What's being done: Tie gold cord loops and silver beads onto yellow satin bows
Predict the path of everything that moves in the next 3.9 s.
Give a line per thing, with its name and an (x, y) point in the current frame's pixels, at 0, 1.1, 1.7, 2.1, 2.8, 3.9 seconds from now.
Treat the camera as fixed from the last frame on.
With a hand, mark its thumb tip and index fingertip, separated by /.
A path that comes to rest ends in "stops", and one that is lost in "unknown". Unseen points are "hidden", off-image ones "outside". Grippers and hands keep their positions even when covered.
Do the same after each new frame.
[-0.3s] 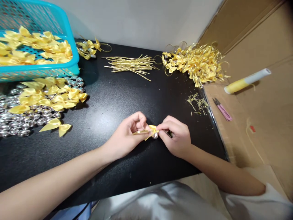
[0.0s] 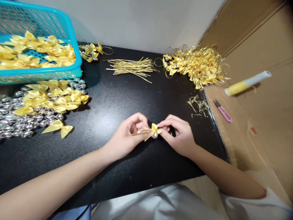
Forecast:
left hand: (156, 133)/(146, 129) (158, 136)/(145, 132) (157, 133)/(149, 132) (155, 135)/(154, 134) (155, 132)/(149, 132) (153, 131)/(147, 127)
right hand: (160, 128)/(158, 129) (160, 129)/(159, 137) (160, 127)/(160, 134) stops

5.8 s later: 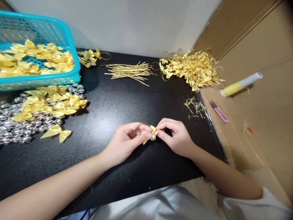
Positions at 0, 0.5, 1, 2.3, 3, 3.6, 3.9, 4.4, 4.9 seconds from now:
yellow satin bow with silver bead and cord loop: (153, 133) (151, 130) (151, 129) (151, 129) (151, 130) (151, 131) (150, 131) (152, 137) (151, 139)
gold thread with needle: (164, 129) (164, 126) (159, 129) (164, 144) (212, 131) (206, 111) (193, 106) (185, 113) (185, 114)
right hand: (155, 131)/(155, 136) (153, 134)/(150, 134) (169, 131)/(170, 135) (181, 139)/(180, 135) outside (277, 84)/outside (241, 85)/(249, 79) (226, 88)/(225, 85) (223, 86)/(225, 84)

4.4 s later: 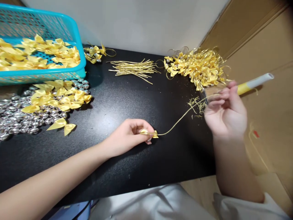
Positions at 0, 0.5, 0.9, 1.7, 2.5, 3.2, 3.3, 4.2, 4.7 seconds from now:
yellow satin bow with silver bead and cord loop: (153, 134) (152, 137) (152, 133) (150, 132) (150, 133) (150, 129) (151, 129) (151, 123) (151, 123)
gold thread with needle: (188, 112) (188, 113) (188, 109) (213, 120) (212, 120) (214, 118) (215, 120) (159, 142) (157, 137)
left hand: (154, 137)/(154, 138) (153, 137)/(154, 139) (154, 136)/(153, 135) (153, 134)/(152, 134) (153, 136)/(152, 137) (154, 131)/(154, 133) (154, 129)/(155, 130) (152, 126)/(153, 122) (152, 127)/(149, 126)
right hand: (233, 88)/(232, 84) (230, 86)/(232, 84) (226, 83)/(230, 86) (284, 94)/outside outside (270, 92)/(245, 98) (273, 89)/(259, 96) (154, 133)/(155, 136) (156, 126)/(157, 128)

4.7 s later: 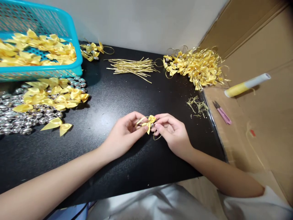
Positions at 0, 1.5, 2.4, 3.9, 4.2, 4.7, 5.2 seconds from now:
yellow satin bow with silver bead and cord loop: (151, 122) (148, 126) (149, 132) (151, 126) stops
left hand: (151, 127)/(149, 125) (149, 127)/(148, 129) (152, 132)/(146, 132) (147, 127)/(142, 133) (147, 127)/(143, 131) (146, 128)/(143, 132) (148, 130)/(142, 134)
right hand: (156, 125)/(156, 128) (153, 129)/(153, 131) (153, 132)/(152, 135) (154, 134)/(152, 139) (155, 132)/(154, 137) stops

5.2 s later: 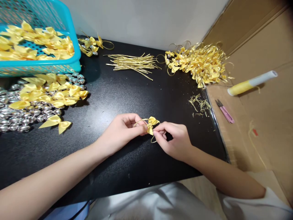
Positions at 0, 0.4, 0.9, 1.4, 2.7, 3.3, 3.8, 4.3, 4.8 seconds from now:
left hand: (149, 129)/(143, 132) (147, 131)/(142, 135) (145, 133)/(143, 137) (145, 133)/(142, 138) (146, 133)/(142, 139) (145, 133)/(142, 139) (147, 134)/(143, 140) stops

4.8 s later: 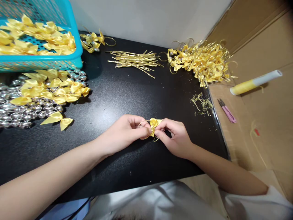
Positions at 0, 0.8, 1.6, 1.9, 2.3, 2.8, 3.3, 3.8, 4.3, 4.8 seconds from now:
left hand: (151, 133)/(144, 138) (154, 129)/(148, 135) (150, 125)/(146, 132) (150, 125)/(147, 133) (152, 126)/(148, 134) (152, 125)/(148, 134) (153, 126)/(149, 134) (155, 128)/(151, 135) (155, 126)/(151, 126) (156, 127)/(153, 128)

